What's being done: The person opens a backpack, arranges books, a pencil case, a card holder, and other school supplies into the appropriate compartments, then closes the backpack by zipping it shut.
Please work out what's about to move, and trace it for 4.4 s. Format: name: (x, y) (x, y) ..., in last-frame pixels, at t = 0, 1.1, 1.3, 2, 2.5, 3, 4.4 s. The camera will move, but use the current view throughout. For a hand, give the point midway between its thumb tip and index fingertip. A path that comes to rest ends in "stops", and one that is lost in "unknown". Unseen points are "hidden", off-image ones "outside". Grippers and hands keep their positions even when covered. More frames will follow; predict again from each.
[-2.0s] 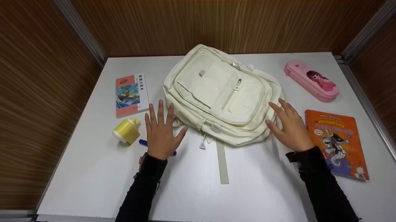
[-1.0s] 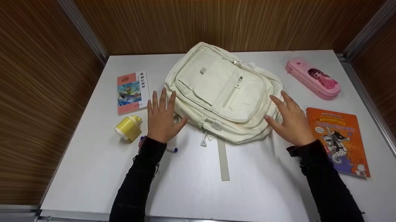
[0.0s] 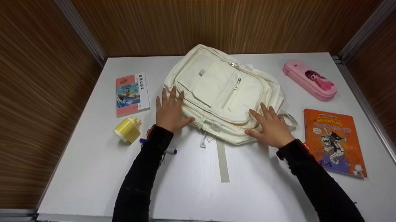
left hand: (192, 104) (194, 109) (195, 111) (196, 118) (197, 121) stops
right hand: (251, 120) (251, 127) (252, 127) (255, 124) (256, 121) (257, 120) (227, 146)

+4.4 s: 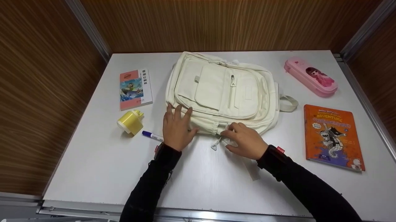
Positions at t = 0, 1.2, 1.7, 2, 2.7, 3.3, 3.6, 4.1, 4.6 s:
left hand: (199, 117) (207, 121) (223, 127) (223, 125) (220, 126) (216, 126) (214, 126) stops
right hand: (228, 138) (228, 144) (230, 139) (233, 143) (241, 141) (252, 142) (258, 141) (266, 140) (271, 134)

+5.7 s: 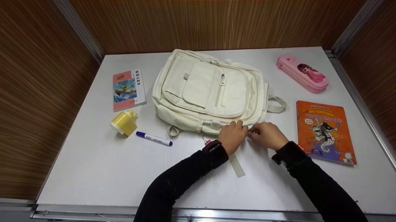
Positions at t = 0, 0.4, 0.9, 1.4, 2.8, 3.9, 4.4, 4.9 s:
left hand: (245, 130) (248, 131) (246, 134) (242, 137) (229, 145) (238, 135) (256, 116) (257, 115)
right hand: (253, 133) (255, 133) (256, 131) (260, 126) (272, 111) (280, 111) stops

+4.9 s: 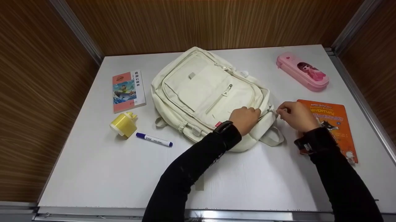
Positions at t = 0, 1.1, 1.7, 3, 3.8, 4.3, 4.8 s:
cream backpack: (212, 100) (219, 102) stops
left hand: (257, 115) (256, 126) (255, 129) (247, 138) (245, 135) (272, 124) (273, 131)
right hand: (280, 111) (283, 119) (289, 114) (289, 103) (290, 106) (291, 109) (291, 110)

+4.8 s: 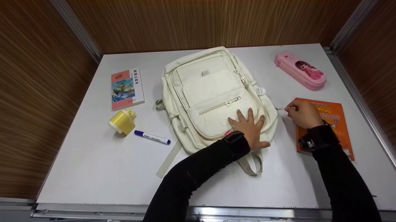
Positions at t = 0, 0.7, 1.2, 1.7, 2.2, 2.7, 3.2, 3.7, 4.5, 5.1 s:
left hand: (270, 128) (267, 135) (262, 138) (257, 140) (254, 133) (252, 133) (251, 133) (251, 135) (251, 138) (250, 138)
right hand: (289, 108) (291, 113) (290, 117) (286, 120) (284, 117) (281, 112) (278, 104) (276, 98) (272, 92) (270, 90)

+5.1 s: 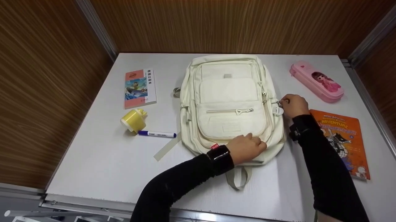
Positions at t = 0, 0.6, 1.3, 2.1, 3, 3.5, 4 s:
left hand: (262, 147) (262, 147) (261, 146) (260, 147) (250, 145) (242, 147) (241, 147)
right hand: (284, 100) (285, 99) (291, 103) (316, 112) (362, 140) (357, 150) (360, 147)

